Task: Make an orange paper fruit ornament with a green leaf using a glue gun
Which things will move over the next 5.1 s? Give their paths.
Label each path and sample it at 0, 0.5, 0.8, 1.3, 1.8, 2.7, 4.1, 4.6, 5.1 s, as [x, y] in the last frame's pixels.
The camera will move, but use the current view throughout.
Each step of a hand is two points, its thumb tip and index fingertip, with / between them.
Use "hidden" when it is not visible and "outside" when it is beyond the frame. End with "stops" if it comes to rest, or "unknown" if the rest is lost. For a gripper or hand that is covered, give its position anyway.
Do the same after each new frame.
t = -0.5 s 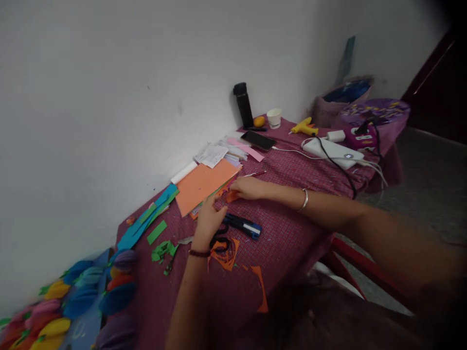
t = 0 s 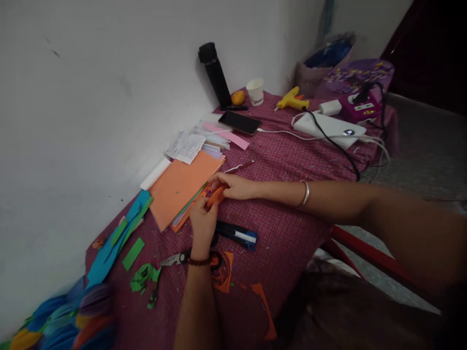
stack of orange paper cutouts: [215, 197] [217, 197] [218, 197] [211, 188] [180, 248] [168, 285] [167, 308] [151, 281] [194, 244]
left hand: [215, 202]/[216, 207] [216, 200]/[218, 202] [215, 202]/[219, 203] [219, 195]/[217, 194] [176, 262]/[184, 259] [174, 295]/[174, 290] [170, 318]/[168, 319] [159, 297]/[166, 285] [198, 257]/[196, 255]
right hand: [225, 195]/[209, 188] [227, 195]/[209, 190] [225, 193]/[212, 191] [208, 195]/[211, 188] [183, 261]/[182, 249] [179, 281]/[180, 279] [177, 293]/[177, 295] [161, 285]/[162, 276] [202, 249]/[206, 242]

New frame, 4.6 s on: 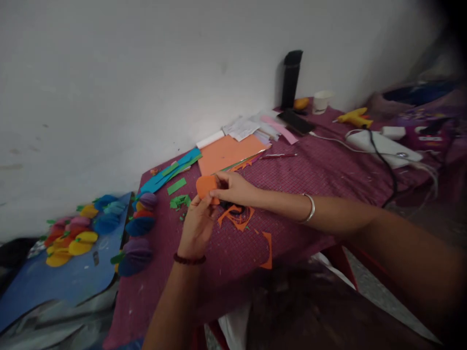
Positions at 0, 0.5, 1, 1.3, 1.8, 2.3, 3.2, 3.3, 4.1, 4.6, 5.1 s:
stack of orange paper cutouts: [207, 187] [233, 185] [236, 192] [237, 189] [236, 191] [238, 193] [241, 198] [239, 197] [236, 192] [239, 194] [239, 197]
left hand: [212, 194]/[212, 195] [233, 194]/[231, 194] [233, 195]/[234, 192] [238, 196]/[238, 194] [235, 195]/[235, 195] [233, 194]/[234, 193] [239, 198]/[237, 199] [238, 198]/[236, 199] [230, 190]/[236, 191] [234, 195]/[237, 192] [241, 202]/[239, 204]
right hand: [210, 193]/[212, 189] [238, 190]/[244, 187] [239, 195]/[240, 192] [242, 191]/[245, 188] [239, 195]/[240, 192] [239, 193]/[239, 192] [238, 191]/[243, 192] [238, 196]/[242, 195] [239, 197]/[240, 195] [240, 193]/[241, 192] [242, 194]/[249, 193]

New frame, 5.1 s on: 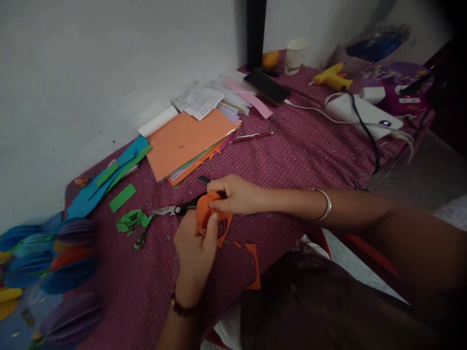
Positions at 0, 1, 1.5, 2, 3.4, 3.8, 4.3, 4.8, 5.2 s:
stack of orange paper cutouts: [209, 209] [212, 214] [210, 218] stops
left hand: [212, 216]/[210, 218] [221, 217]/[218, 210] [207, 218]/[208, 210] [201, 218]/[199, 211] [203, 218]/[200, 208] [204, 219]/[202, 208] [204, 218]/[202, 209] [206, 220]/[205, 211] [206, 220]/[205, 211]
right hand: [212, 205]/[221, 202] [209, 207]/[217, 205] [204, 216]/[209, 207] [206, 205]/[209, 206] [204, 204]/[206, 203] [200, 204]/[210, 207] [205, 204]/[206, 201] [200, 203]/[207, 203] [201, 206]/[208, 205]

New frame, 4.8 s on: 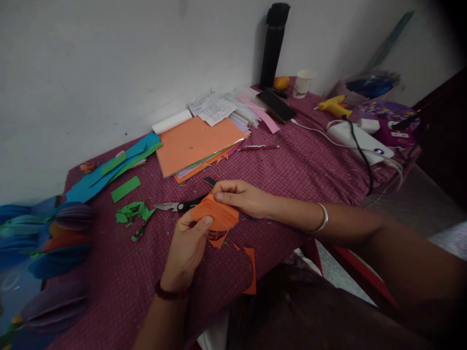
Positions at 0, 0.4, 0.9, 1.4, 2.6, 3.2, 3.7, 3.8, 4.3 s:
right hand: [211, 199]/[215, 201] [213, 201]/[216, 203] [212, 202]/[212, 198] [211, 200]/[216, 204] [212, 202]/[214, 203] [212, 203]/[216, 204] [210, 202]/[215, 205] [211, 200]/[214, 204] [214, 214]/[215, 206]

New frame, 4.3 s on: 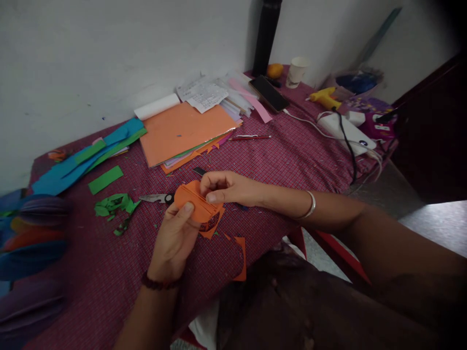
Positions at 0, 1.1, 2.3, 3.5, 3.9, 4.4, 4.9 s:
stack of orange paper cutouts: [196, 202] [195, 204] [195, 202] [194, 199] [192, 200] [191, 200] [202, 195]
left hand: [194, 203]/[192, 196] [193, 203]/[193, 196] [194, 202]/[194, 195] [195, 200]/[195, 193] [195, 202]/[194, 194] [194, 202]/[192, 196] [203, 201]/[200, 195]
right hand: [204, 203]/[205, 196] [203, 205]/[208, 199] [201, 203]/[206, 199] [201, 203]/[202, 193] [200, 207]/[208, 201] [201, 206]/[202, 197] [207, 191]/[209, 192]

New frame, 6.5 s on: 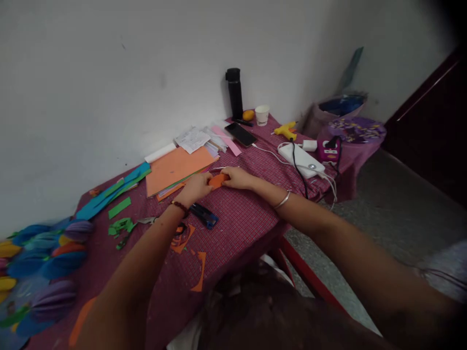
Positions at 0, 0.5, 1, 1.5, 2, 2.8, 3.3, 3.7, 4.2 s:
stack of orange paper cutouts: [217, 181] [217, 180] [211, 176] [151, 212] [135, 225] [149, 225] [153, 224] [155, 231] [103, 235]
left hand: [212, 188]/[213, 186] [218, 183]/[215, 180] [203, 173]/[209, 183] [151, 214]/[157, 239] [131, 229]/[137, 234] [151, 233]/[155, 234] [160, 233]/[163, 235] [143, 224]/[157, 227] [105, 235]/[95, 229]
right hand: [223, 184]/[221, 181] [222, 182]/[221, 182] [213, 180]/[216, 180] [150, 220]/[161, 213] [139, 214]/[149, 228] [143, 232]/[157, 237] [151, 216]/[172, 228] [158, 230]/[171, 232] [173, 214]/[171, 213]

